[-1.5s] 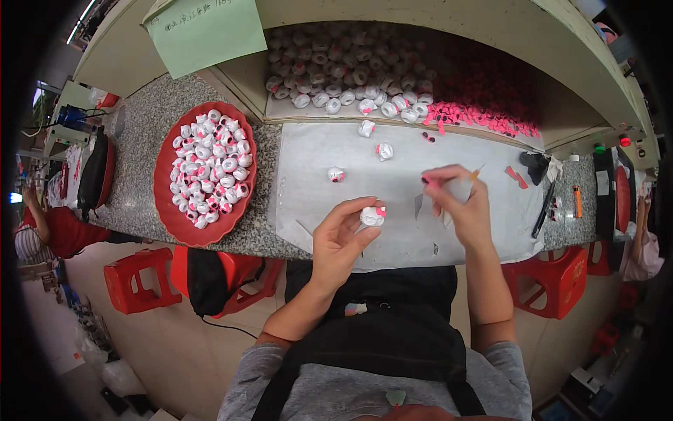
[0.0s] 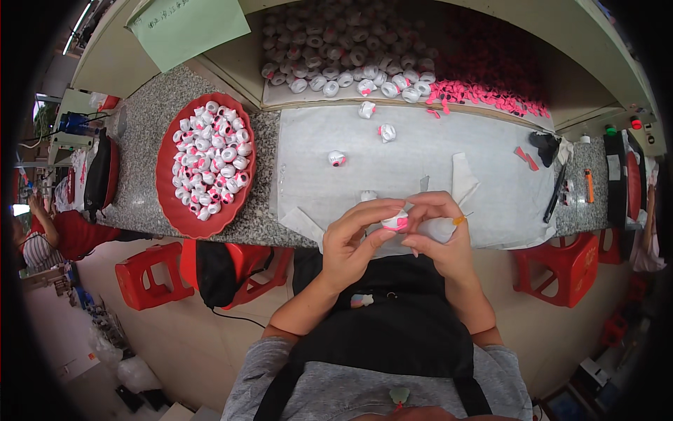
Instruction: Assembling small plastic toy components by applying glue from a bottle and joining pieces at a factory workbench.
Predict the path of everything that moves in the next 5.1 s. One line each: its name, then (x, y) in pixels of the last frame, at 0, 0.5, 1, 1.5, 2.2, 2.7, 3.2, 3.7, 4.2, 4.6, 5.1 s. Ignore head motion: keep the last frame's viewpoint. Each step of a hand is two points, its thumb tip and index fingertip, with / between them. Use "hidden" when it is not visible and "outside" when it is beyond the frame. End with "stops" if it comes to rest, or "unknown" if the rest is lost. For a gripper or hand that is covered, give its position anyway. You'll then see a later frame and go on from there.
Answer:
glue bottle with orange nozzle: (437, 229) (441, 232) (439, 229) (437, 236) (454, 207) (493, 227) (462, 264) (457, 264) (461, 266) (460, 268) (456, 269)
white and pink toy head: (395, 221) (403, 230) (403, 227) (397, 237) (337, 158) stops
white and pink toy head: (368, 197) (368, 197) (368, 197) (368, 197) (383, 206) (395, 214) (395, 216) (396, 217) (396, 219) (400, 222) (401, 222)
small pink plastic piece: (402, 223) (409, 231) (408, 229) (404, 239) hidden hidden hidden hidden hidden hidden hidden
left hand: (390, 232)/(392, 208) (397, 238)/(400, 224) (396, 239)/(402, 220) (393, 249)/(397, 232) (367, 213)/(379, 197) (393, 226)/(398, 202) (397, 234)/(390, 203) unknown
right hand: (405, 237)/(410, 210) (404, 241)/(409, 221) (405, 238)/(407, 216) (403, 249)/(405, 228) (450, 214)/(453, 186) (488, 238)/(504, 215) (440, 285)/(480, 255) (434, 286)/(473, 256) (438, 285)/(478, 260) (435, 288)/(476, 264) (432, 287)/(473, 263)

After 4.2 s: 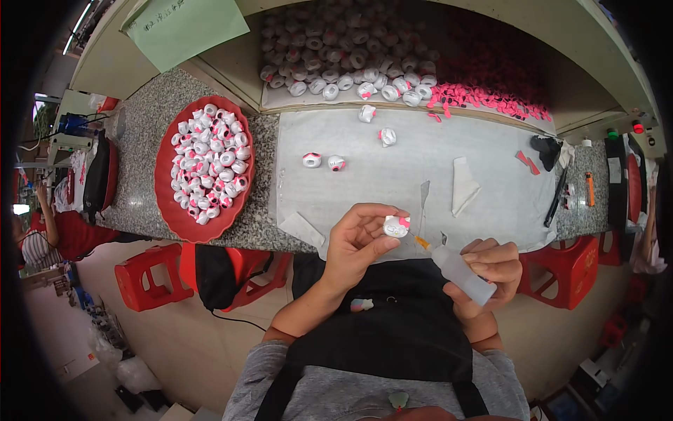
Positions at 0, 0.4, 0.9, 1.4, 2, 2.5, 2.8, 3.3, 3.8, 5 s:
glue bottle with orange nozzle: (462, 274) (460, 276) (456, 276) (460, 268) (447, 122) (451, 193) (461, 209) (449, 228) (442, 234) (439, 236)
white and pink toy head: (396, 225) (400, 229) (400, 229) (397, 222) (357, 200) (375, 206) (387, 214) (398, 223) (390, 227) (404, 236)
small pink plastic piece: hidden hidden hidden hidden hidden (420, 187) (421, 215) (402, 233) (397, 228) (411, 237)
left hand: (396, 242)/(393, 211) (401, 245)/(397, 214) (401, 245)/(401, 217) (398, 238)/(400, 213) (364, 215)/(354, 187) (381, 221)/(373, 192) (389, 230)/(382, 198) (393, 235)/(397, 215) (389, 241)/(389, 214) (397, 247)/(404, 226)
right hand: (438, 292)/(479, 268) (435, 296)/(476, 272) (432, 295)/(473, 271) (439, 282)/(477, 260) (445, 124)/(449, 114) (420, 198)/(421, 182) (430, 216)/(433, 212) (414, 236)/(420, 231) (407, 240)/(417, 222) (407, 247)/(410, 226)

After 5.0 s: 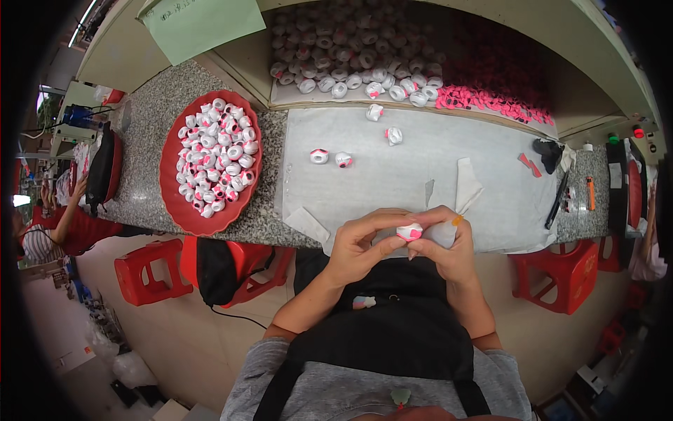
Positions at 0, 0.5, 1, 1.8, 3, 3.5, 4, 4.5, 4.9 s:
glue bottle with orange nozzle: (443, 234) (441, 234) (460, 213) (489, 238) (458, 269) (454, 271) (453, 272) (481, 137) (474, 134)
white and pink toy head: (344, 160) (344, 160) (345, 127) (353, 122) stops
white and pink toy head: (409, 232) (408, 233) (384, 212) (348, 182) stops
white and pink toy head: (393, 136) (393, 136) (393, 136) (393, 207) (398, 217) (400, 219) (401, 218) (384, 206) (370, 196)
left hand: (401, 244)/(409, 223) (402, 243)/(409, 223) (388, 168)/(384, 142) (392, 221)/(392, 198) (398, 231)/(394, 200) (400, 235)/(397, 204) (401, 235)/(404, 209) unknown
right hand: (411, 244)/(414, 223) (412, 243)/(415, 226) (436, 214)/(441, 180) (477, 249)/(500, 229) (435, 285)/(472, 265) (430, 287)/(469, 266) (428, 288)/(466, 266) (467, 141)/(475, 129) (456, 136)/(462, 130)

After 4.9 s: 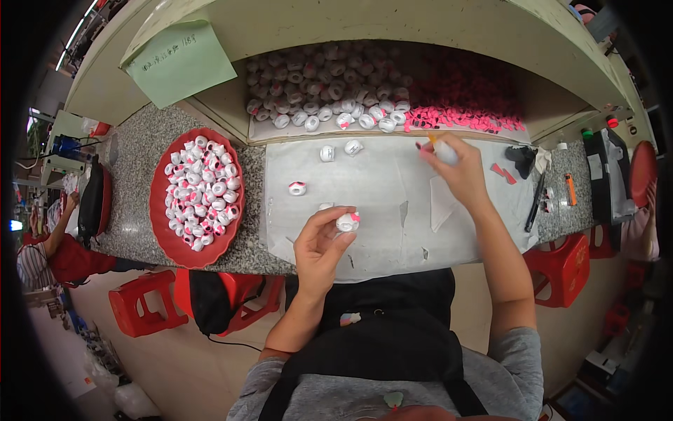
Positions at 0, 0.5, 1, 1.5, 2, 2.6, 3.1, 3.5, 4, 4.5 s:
glue bottle with orange nozzle: (445, 153) (434, 230) (434, 245) (427, 245) (423, 256) (425, 252) (428, 234) (439, 236) (438, 234) (456, 245)
white and pink toy head: (327, 154) (327, 154) (327, 154) (327, 154) (327, 154) (327, 154) (327, 154) (330, 155) (314, 164) (296, 174)
white and pink toy head: (348, 222) (381, 237) (386, 240) (387, 245) (392, 258) (393, 250) (355, 212) (316, 190) stops
white and pink toy head: (353, 147) (353, 147) (353, 147) (353, 147) (353, 147) (353, 147) (353, 147) (353, 147) (355, 149) (377, 225)
small pink plastic piece: (424, 147) (402, 226) (395, 251) (391, 246) (396, 260) (398, 251) hidden hidden hidden hidden
left hand: (353, 236)/(342, 211) (383, 252)/(377, 225) (381, 251)/(380, 227) (382, 258)/(384, 235) (385, 268)/(388, 251) (387, 259)/(391, 238) (359, 224)/(361, 207) (329, 164)/(338, 151) (352, 150)/(361, 142) (366, 225)/(378, 204)
right hand: (428, 156)/(433, 150) (406, 231)/(404, 221) (404, 253)/(410, 247) (396, 251)/(404, 242) (394, 268)/(397, 250) (396, 258)/(397, 242) (403, 240)/(402, 218) (418, 240)/(414, 220) (419, 237)/(417, 213) (453, 255)/(463, 235)

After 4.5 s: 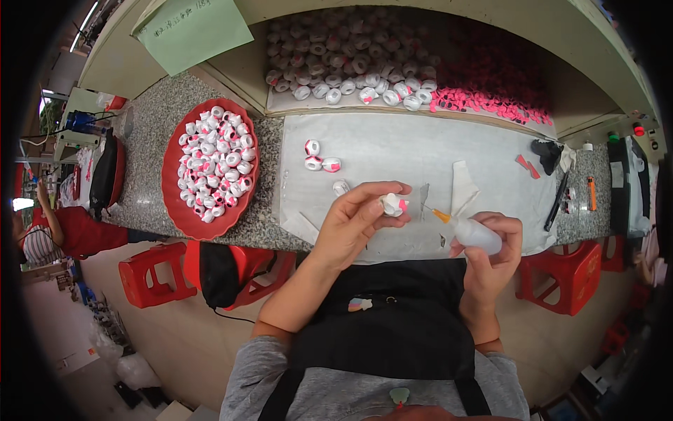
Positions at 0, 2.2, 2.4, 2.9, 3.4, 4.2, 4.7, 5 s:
glue bottle with orange nozzle: (475, 235) (453, 286) (460, 274) (476, 109) (480, 191) (446, 230) (439, 242) (442, 241)
white and pink toy head: (394, 205) (404, 230) (403, 225) (363, 205) (384, 210) (403, 226) (407, 241) (409, 240)
small pink plastic piece: hidden hidden hidden hidden (443, 187) (406, 231) (412, 243) (415, 242)
left hand: (382, 205)/(397, 184) (404, 246)/(406, 218) (401, 242)/(403, 217) (366, 222)/(356, 192) (383, 225)/(379, 194) (399, 239)/(402, 218) (398, 249)/(403, 231) (400, 249)/(406, 230)
right hand: (472, 246)/(483, 225) (429, 302)/(470, 280) (436, 291)/(478, 270) (465, 115)/(475, 105) (451, 191)/(454, 187) (413, 233)/(421, 222) (408, 251)/(412, 231) (410, 249)/(414, 229)

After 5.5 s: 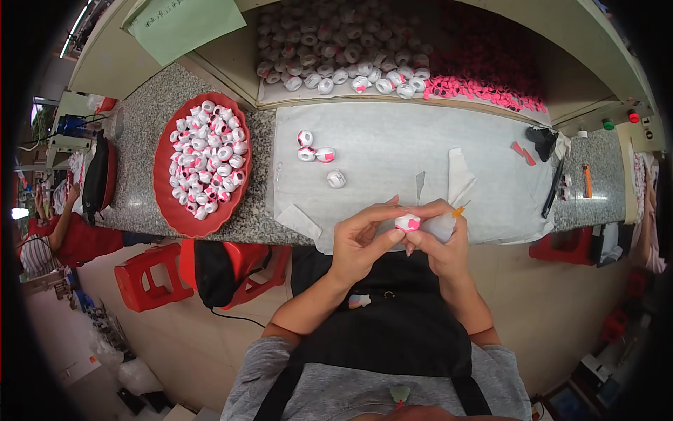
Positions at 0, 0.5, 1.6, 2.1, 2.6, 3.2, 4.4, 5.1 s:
glue bottle with orange nozzle: (441, 226) (439, 213) (486, 230) (454, 263) (459, 266) (457, 268) (440, 98) (445, 214)
white and pink toy head: (407, 223) (404, 214) (343, 150) stops
white and pink toy head: (405, 91) (405, 91) (390, 199) (393, 212) (395, 213) (402, 217) (353, 188) (398, 208)
left hand: (400, 235)/(405, 212) (401, 227)/(402, 207) (388, 216)/(379, 187) (394, 231)/(388, 199) (394, 232)/(390, 200) (400, 237)/(399, 205) (357, 203)/(345, 173) (394, 219)/(395, 199)
right hand: (411, 231)/(411, 210) (414, 225)/(411, 204) (471, 240)/(497, 219) (426, 280)/(468, 257) (436, 280)/(476, 261) (435, 285)/(475, 263) (433, 99)/(438, 89) (414, 222)/(418, 218)

